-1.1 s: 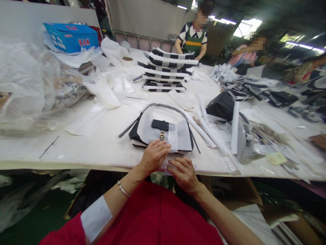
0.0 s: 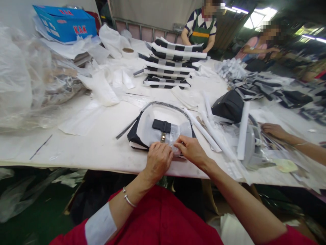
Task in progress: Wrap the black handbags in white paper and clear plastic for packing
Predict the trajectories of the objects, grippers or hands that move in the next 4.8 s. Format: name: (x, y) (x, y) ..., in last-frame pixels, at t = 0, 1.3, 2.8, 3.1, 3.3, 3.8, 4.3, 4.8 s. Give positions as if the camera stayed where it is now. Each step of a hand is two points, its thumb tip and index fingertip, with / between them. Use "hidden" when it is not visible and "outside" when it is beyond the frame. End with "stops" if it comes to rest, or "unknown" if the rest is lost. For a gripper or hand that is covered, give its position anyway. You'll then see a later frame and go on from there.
left hand: (172, 151)/(171, 154) (172, 156)/(178, 152) (171, 155)/(179, 152) (170, 154)/(178, 152) (170, 155)/(178, 152) (170, 157)/(178, 152) (169, 160)/(180, 154) (170, 160)/(180, 154)
right hand: (175, 144)/(177, 147) (174, 140)/(176, 143) (278, 164)/(281, 169) (268, 173)/(273, 180) (276, 171)/(276, 177) (188, 158)/(190, 158) (177, 149)/(176, 146) (174, 147)/(170, 144)

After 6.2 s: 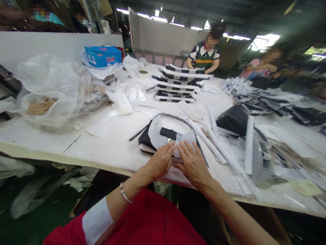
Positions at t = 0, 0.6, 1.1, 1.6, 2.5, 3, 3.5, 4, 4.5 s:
left hand: (168, 157)/(178, 147) (167, 129)/(165, 131) (164, 127)/(158, 126) (156, 153)/(159, 140) (154, 159)/(158, 151) (152, 154)/(157, 147) (147, 156)/(156, 147) (149, 147)/(157, 140) (152, 153)/(156, 144)
right hand: (176, 162)/(174, 147) (177, 158)/(172, 149) (179, 154)/(173, 146) (173, 155)/(170, 143) (165, 154)/(158, 148) (159, 158)/(157, 145) (163, 154)/(157, 146) (161, 152)/(158, 142) (161, 153)/(156, 145)

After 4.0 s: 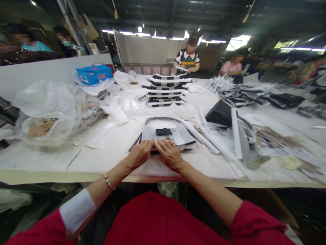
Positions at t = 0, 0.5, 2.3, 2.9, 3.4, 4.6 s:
left hand: (148, 150)/(154, 142) (151, 154)/(154, 147) (151, 144)/(148, 145) (150, 148)/(153, 153) (152, 148)/(159, 138) (155, 156)/(158, 145)
right hand: (159, 152)/(154, 144) (159, 154)/(154, 147) (162, 152)/(156, 146) (162, 148)/(155, 143) (161, 145)/(155, 140) (160, 154)/(155, 150)

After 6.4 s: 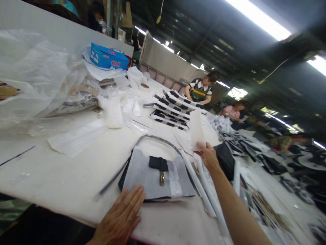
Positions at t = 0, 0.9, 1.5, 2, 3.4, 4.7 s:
black handbag with gold clasp and white-covered flap: (158, 176) (162, 182) (160, 175) (161, 173) (161, 177) (161, 180)
folded white paper strip: (197, 129) (125, 220) (141, 200) (141, 198) (143, 195) (156, 190)
left hand: (141, 213)/(147, 196) (131, 191)/(136, 204) (151, 190)/(135, 197) (148, 189)/(133, 188) (148, 185)/(139, 189) unknown
right hand: (197, 142)/(197, 142) (162, 199)/(163, 181) (179, 176)/(182, 169) (173, 176)/(179, 167) (175, 180)/(177, 169) (179, 187)/(176, 173)

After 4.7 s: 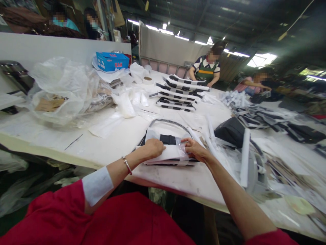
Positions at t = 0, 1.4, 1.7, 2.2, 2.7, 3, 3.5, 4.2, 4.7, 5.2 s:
folded white paper strip: (166, 154) (173, 153) (173, 152) (172, 152) (172, 150) (172, 152) stops
right hand: (184, 151)/(182, 142) (192, 152)/(192, 146) (191, 153)/(192, 151) (174, 151)/(171, 149) (167, 152)/(164, 147) (168, 153)/(163, 148) (161, 161)/(161, 148) (158, 168)/(158, 153) (158, 165)/(158, 153) (160, 161)/(158, 152)

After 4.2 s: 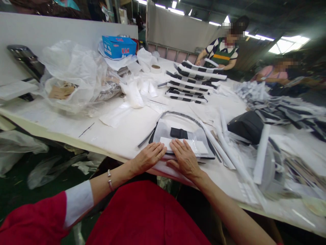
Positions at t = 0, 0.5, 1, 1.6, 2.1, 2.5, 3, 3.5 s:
black handbag with gold clasp and white-covered flap: (182, 142) (182, 142) (183, 143) (183, 142) (188, 141) (187, 139) (187, 140) (188, 137)
folded white paper strip: (184, 146) (183, 146) (184, 146) (185, 146) (189, 144) (190, 143) (190, 141) (189, 138)
clear plastic band: (194, 145) (194, 144) (194, 146) (195, 145) (200, 144) (201, 143) stops
left hand: (160, 156)/(167, 150) (162, 156)/(167, 148) (159, 152)/(167, 146) (156, 153)/(152, 145) (164, 142)/(162, 145) (167, 139)/(162, 139) (164, 155)/(161, 144) (169, 143)/(177, 136)
right hand: (169, 160)/(169, 145) (168, 157)/(169, 145) (170, 152)/(168, 144) (170, 153)/(167, 144) (177, 151)/(173, 143) (172, 153)/(174, 142) (179, 148)/(176, 138) (179, 146)/(175, 138)

